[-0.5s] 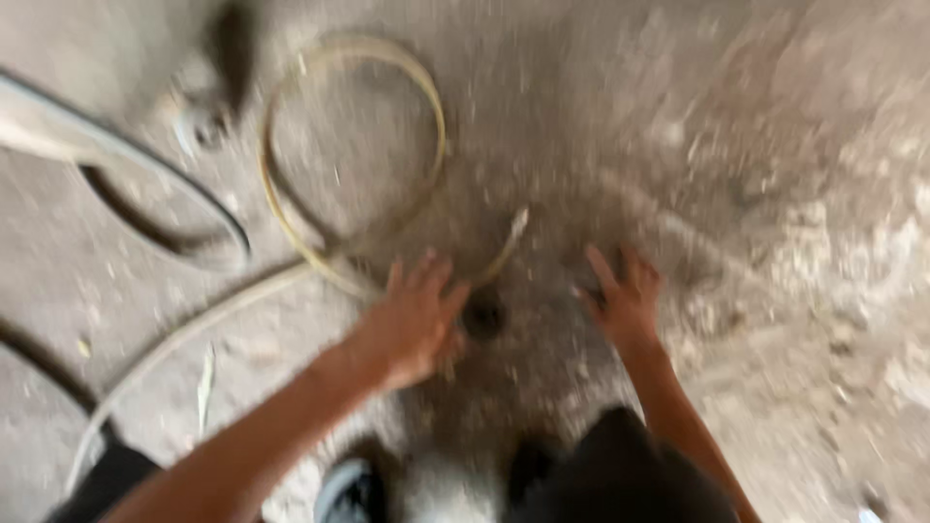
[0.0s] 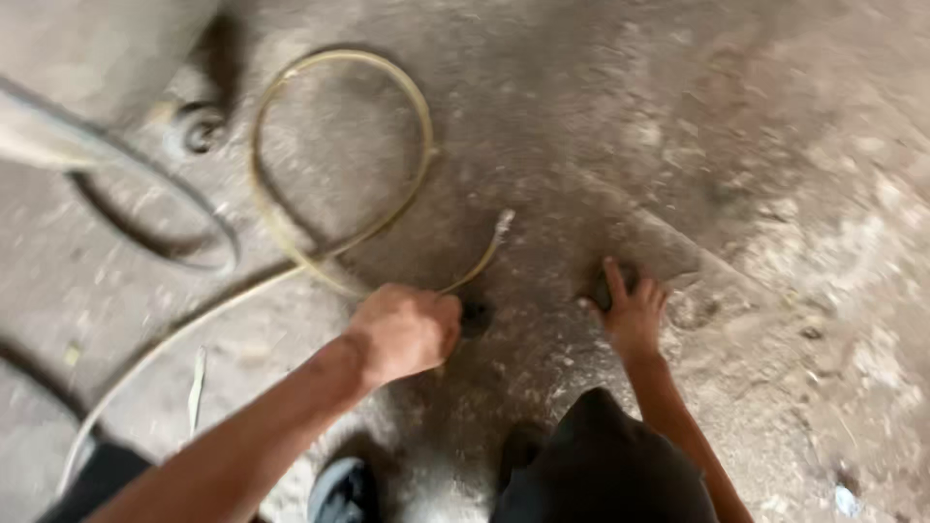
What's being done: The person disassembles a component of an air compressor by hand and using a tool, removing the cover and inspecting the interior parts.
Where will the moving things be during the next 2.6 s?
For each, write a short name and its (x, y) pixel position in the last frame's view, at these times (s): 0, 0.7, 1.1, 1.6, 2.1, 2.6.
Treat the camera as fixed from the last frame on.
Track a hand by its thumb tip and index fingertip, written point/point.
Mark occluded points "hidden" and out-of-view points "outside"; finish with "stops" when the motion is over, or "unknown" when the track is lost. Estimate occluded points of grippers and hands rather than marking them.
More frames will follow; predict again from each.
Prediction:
round dark metal cover: (609, 286) (619, 303) (607, 272) (549, 285) (477, 275) (445, 262)
left hand: (465, 334)/(451, 327) (473, 378)/(482, 310) (458, 352)/(456, 342) (503, 360)/(495, 261) (467, 251)/(492, 253) (428, 240)/(459, 222)
right hand: (600, 307)/(629, 268) (679, 291)/(600, 283) (603, 296)/(623, 258) (585, 285)/(559, 262) (517, 270)/(529, 226) (512, 288)/(515, 287)

